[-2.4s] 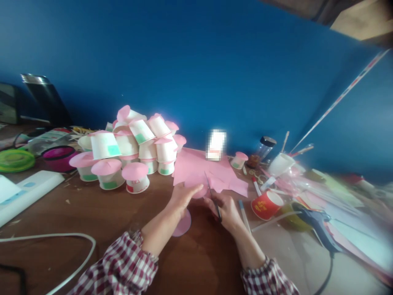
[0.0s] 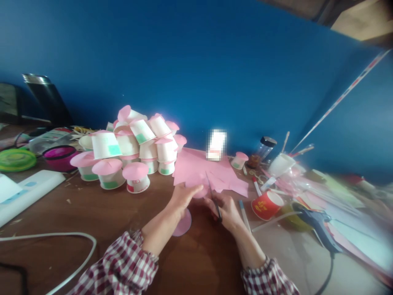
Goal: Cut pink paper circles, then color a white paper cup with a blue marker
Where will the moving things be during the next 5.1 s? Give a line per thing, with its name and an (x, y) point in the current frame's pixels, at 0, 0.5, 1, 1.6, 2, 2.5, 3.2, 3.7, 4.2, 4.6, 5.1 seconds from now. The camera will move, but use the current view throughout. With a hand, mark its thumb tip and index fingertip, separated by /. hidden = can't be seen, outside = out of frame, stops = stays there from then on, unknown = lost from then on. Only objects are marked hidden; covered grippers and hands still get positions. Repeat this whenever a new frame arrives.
black-handled scissors: (216, 204) (216, 205) (216, 205) (215, 205) (215, 205) (215, 205) (215, 205) (213, 203) (218, 189) stops
pink paper circle: (198, 186) (198, 187) (197, 186) (197, 187) (196, 186) (196, 186) (196, 187) (193, 185) (189, 176) (186, 174) (184, 180)
left hand: (204, 184)/(201, 183) (204, 184)/(201, 183) (203, 183)/(199, 182) (203, 183)/(199, 182) (203, 182)/(200, 182) (203, 183)/(199, 181) (202, 183)/(196, 180) (202, 181)/(197, 180) (194, 179)/(191, 176) (189, 177)/(186, 177) (185, 181)/(181, 172)
right hand: (205, 202)/(209, 206) (206, 202)/(210, 207) (206, 201)/(210, 207) (204, 203)/(210, 208) (205, 201)/(210, 209) (205, 202)/(211, 209) (206, 202)/(213, 210) (206, 201)/(212, 209) (216, 197)/(224, 202) (214, 195)/(226, 192) (217, 196)/(224, 197)

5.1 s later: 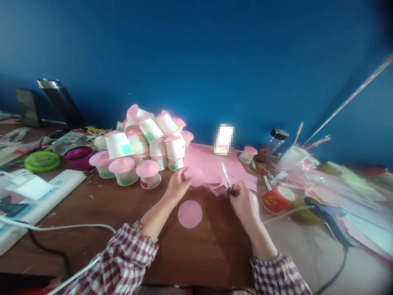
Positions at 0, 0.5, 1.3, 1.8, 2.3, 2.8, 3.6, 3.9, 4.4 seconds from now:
pink paper circle: (194, 176) (193, 178) (193, 213) (194, 217) (198, 212) (199, 214) (219, 190) stops
pink paper circle: (190, 214) (190, 214) (190, 214) (197, 227) (201, 218) (202, 219) (223, 194) stops
left hand: (194, 177)/(190, 168) (190, 178)/(189, 170) (192, 217)/(190, 205) (191, 215)/(191, 201) (200, 220)/(196, 214) (199, 220)/(194, 204) (221, 191)/(218, 189) (217, 189)/(214, 196) (219, 189)/(215, 197)
right hand: (227, 191)/(234, 191) (227, 191)/(231, 185) (224, 193)/(224, 183) (224, 194)/(224, 184) (224, 194)/(223, 185) (225, 194)/(224, 184) (225, 189)/(228, 177) stops

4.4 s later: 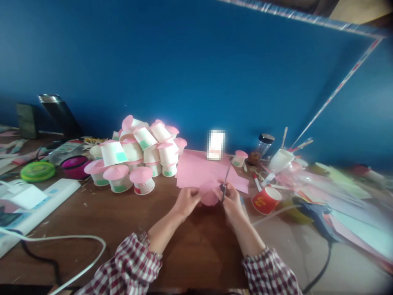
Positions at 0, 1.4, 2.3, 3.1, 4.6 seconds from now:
black-handled scissors: (224, 187) (204, 204) (205, 204) (206, 203) hidden
pink paper circle: (209, 192) (186, 177) (189, 182) (187, 177) (203, 189)
pink paper circle: (209, 195) (185, 179) (188, 184) (185, 179) (203, 195)
left hand: (208, 192)/(205, 200) (188, 174)/(184, 178) (193, 179)/(191, 184) (189, 175)/(186, 179) (201, 194)/(203, 187)
right hand: (214, 189)/(218, 181) (198, 209)/(197, 208) (198, 207)/(198, 210) (200, 206)/(202, 203) (215, 198)/(217, 187)

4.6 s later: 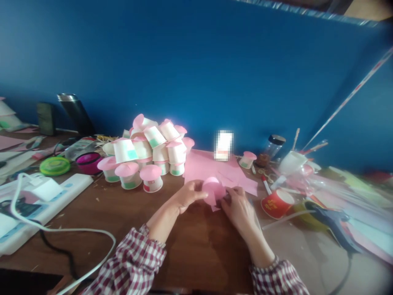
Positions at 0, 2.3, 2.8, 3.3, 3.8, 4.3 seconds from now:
pink paper circle: (212, 188) (203, 186) (204, 186) (203, 187) hidden hidden
pink paper circle: (213, 195) (203, 207) (203, 207) (203, 207) hidden hidden
stack of white paper cups in a clear plastic bag: hidden hidden (288, 163) (265, 170) (220, 183) (207, 191)
long pink strip: hidden hidden hidden hidden (214, 226) (196, 223)
left hand: (211, 193)/(213, 187) (204, 183)/(203, 174) (204, 184)/(204, 175) (206, 184)/(207, 176) (212, 208)/(202, 181) (179, 210)/(187, 205)

